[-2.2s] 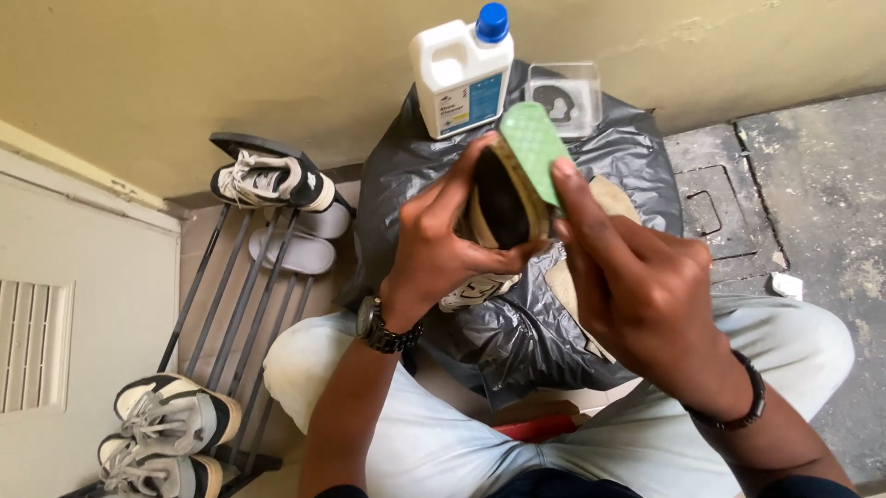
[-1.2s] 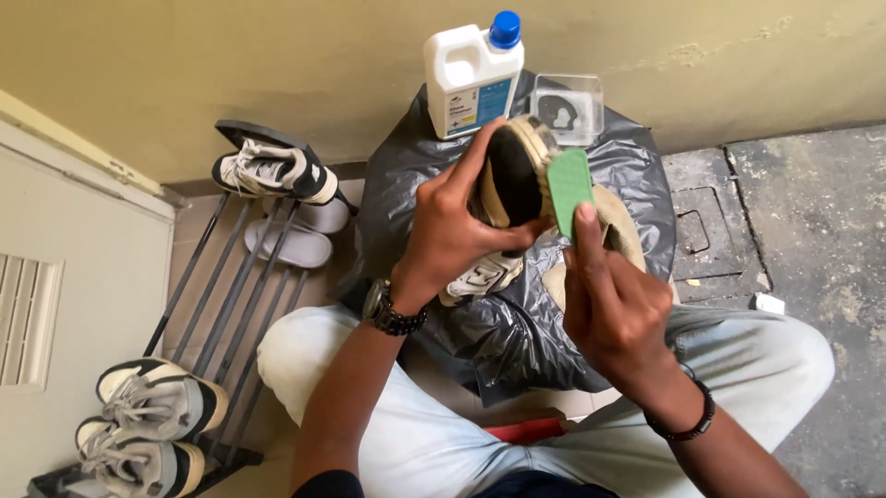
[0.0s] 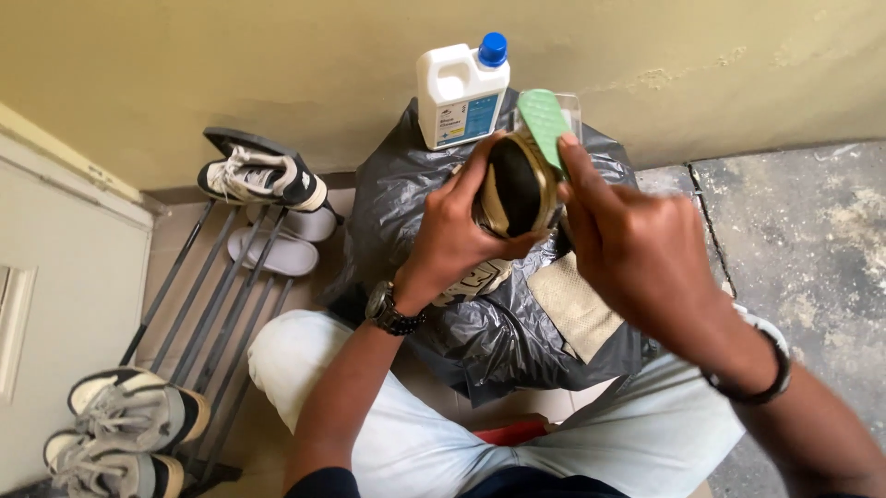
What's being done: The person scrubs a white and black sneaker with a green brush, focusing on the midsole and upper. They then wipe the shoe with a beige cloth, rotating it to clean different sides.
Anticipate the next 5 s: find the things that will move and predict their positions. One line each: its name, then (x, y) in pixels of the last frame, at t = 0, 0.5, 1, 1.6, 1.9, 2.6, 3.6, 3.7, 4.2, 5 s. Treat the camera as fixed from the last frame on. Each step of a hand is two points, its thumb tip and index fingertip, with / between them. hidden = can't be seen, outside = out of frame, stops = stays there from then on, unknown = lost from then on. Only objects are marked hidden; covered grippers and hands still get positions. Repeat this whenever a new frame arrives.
white and black sneaker: (498, 214) (486, 204) (486, 210) (493, 215) (483, 201) (438, 201) (450, 257) (454, 256) (450, 256) (441, 246)
green plastic brush: (548, 133) (550, 219) (524, 137) (525, 132) (531, 200) (580, 214) (540, 225) stops
beige cloth: (574, 304) (574, 304) (574, 304) (574, 304) (574, 304) (574, 304) (595, 275) (596, 276) (611, 261) (532, 284)
left hand: (545, 243)/(495, 133) (517, 216)/(466, 115) (521, 216)/(469, 119) (529, 228)/(487, 130) (512, 217)/(466, 120) (411, 169)/(383, 129) (439, 178)/(430, 176) (443, 178)/(433, 175) (440, 187)/(434, 173) (450, 175)/(437, 180)
right hand: (567, 196)/(562, 138) (559, 263)/(557, 226) (533, 201)/(543, 153) (536, 201)/(544, 144) (538, 256)/(550, 217) (588, 256)/(585, 220) (570, 207)/(586, 200) (592, 203)/(606, 190) (677, 224)/(667, 214) (492, 328)/(464, 302)

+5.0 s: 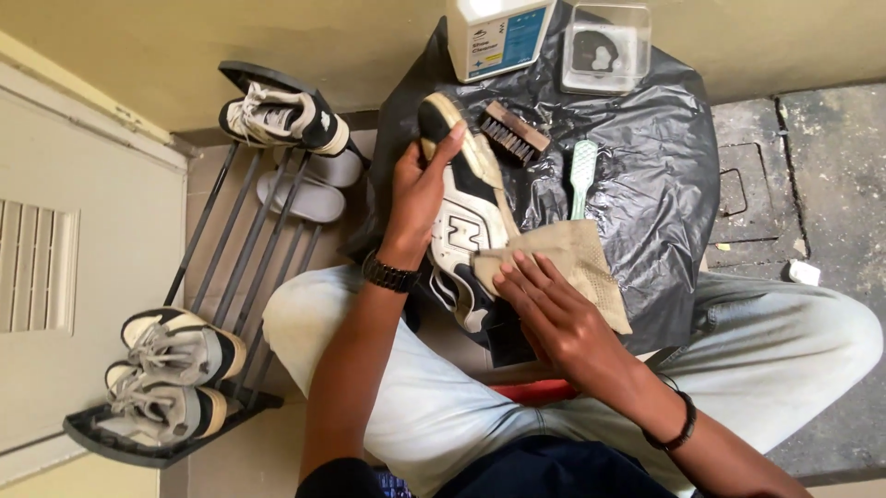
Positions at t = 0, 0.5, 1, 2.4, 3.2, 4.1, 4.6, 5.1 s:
white and black sneaker: (465, 210) (468, 221) (474, 209) (480, 231) (485, 244) (484, 252) stops
beige cloth: (568, 271) (557, 274) (539, 289) (560, 306) (574, 212) (542, 218) (498, 166) (548, 209)
left hand: (477, 125)/(464, 130) (489, 134)/(475, 135) (484, 132)/(465, 135) (485, 153)/(491, 134) (507, 155)/(481, 135) (523, 237)/(463, 134) (525, 227)/(463, 139) (526, 237)/(465, 138)
right hand: (518, 306)/(487, 277) (505, 245)/(488, 225) (471, 293)/(448, 276) (608, 266)/(594, 252) (532, 147)/(522, 125) (513, 177)/(494, 173) (517, 192)/(491, 183) (511, 164)/(498, 160)

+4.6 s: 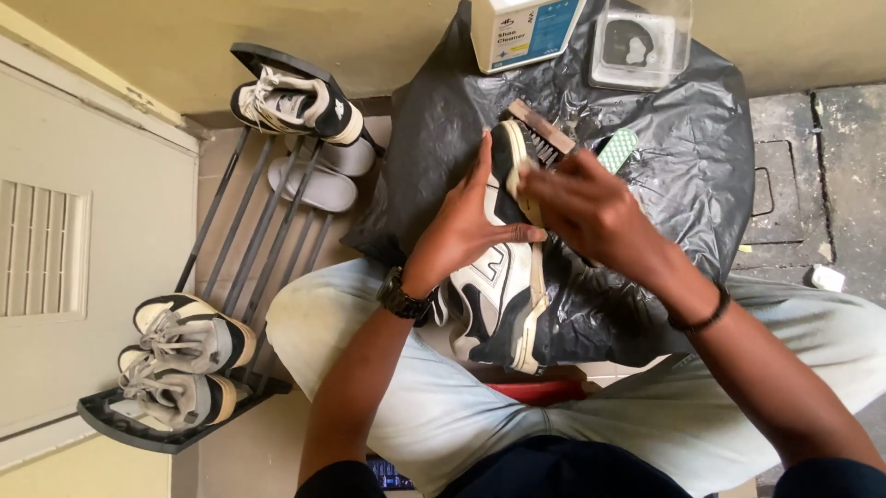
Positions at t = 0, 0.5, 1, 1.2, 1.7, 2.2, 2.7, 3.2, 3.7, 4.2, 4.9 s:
white and black sneaker: (501, 257) (503, 257) (505, 258) (507, 257) (509, 258) (516, 255) (513, 257) (514, 258) (517, 251) (514, 244) (560, 303)
beige cloth: (540, 194) (581, 234) (593, 196) (593, 199) (583, 228) (613, 250) (605, 302) (605, 304) (609, 309) (629, 315) (688, 361)
left hand: (549, 234)/(485, 135) (550, 245)/(487, 134) (547, 235)/(485, 128) (552, 236)/(489, 130) (561, 240)/(498, 136) (562, 228)/(498, 133) (559, 223)/(500, 129) (560, 226)/(501, 130) (493, 301)/(475, 305) (521, 330)/(488, 353) (554, 354)/(541, 269)
right hand: (542, 196)/(514, 186) (535, 164)/(523, 160) (518, 104)/(496, 114) (522, 107)/(499, 117) (561, 172)/(538, 155) (572, 281)/(547, 272) (571, 375)/(537, 359) (551, 384)/(531, 367) (553, 393)/(534, 371) (571, 362)/(546, 353) (686, 386)/(679, 358)

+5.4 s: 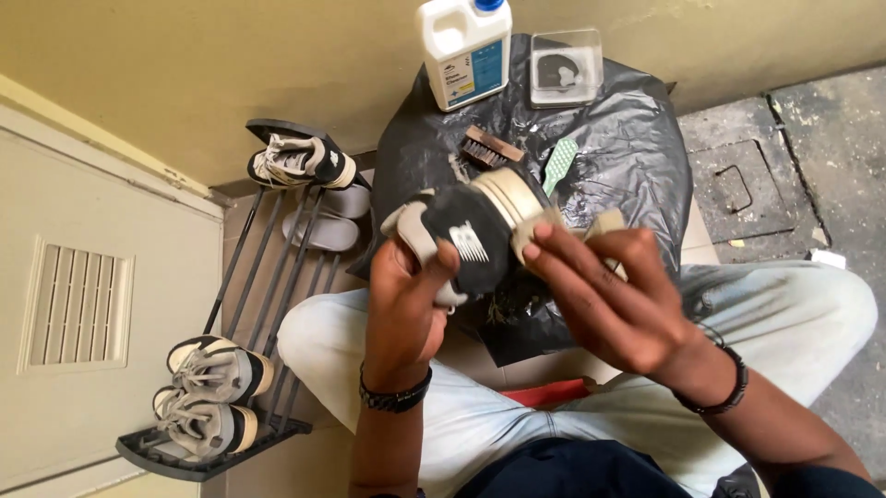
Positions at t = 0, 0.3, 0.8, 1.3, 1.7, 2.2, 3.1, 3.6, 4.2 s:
white and black sneaker: (468, 232) (472, 220) (476, 218) (466, 197) (466, 206) (449, 196) stops
beige cloth: (568, 238) (543, 247) (516, 168) (521, 214) (479, 129) (507, 200) (489, 178) (513, 235) (562, 219)
left hand: (451, 243)/(457, 200) (396, 187)/(452, 179) (408, 157)/(450, 153) (419, 155)/(412, 191) (413, 160)/(420, 190) (379, 148)/(401, 164) (375, 159)/(397, 176) (380, 154)/(395, 174) (413, 172)/(404, 195)
right hand: (553, 263)/(535, 241) (558, 232)/(536, 227) (531, 173)/(509, 159) (509, 232)/(500, 217) (498, 144)/(467, 137) (487, 219)/(464, 218) (474, 197)/(459, 202) (501, 279)/(494, 281) (591, 190)/(592, 167)

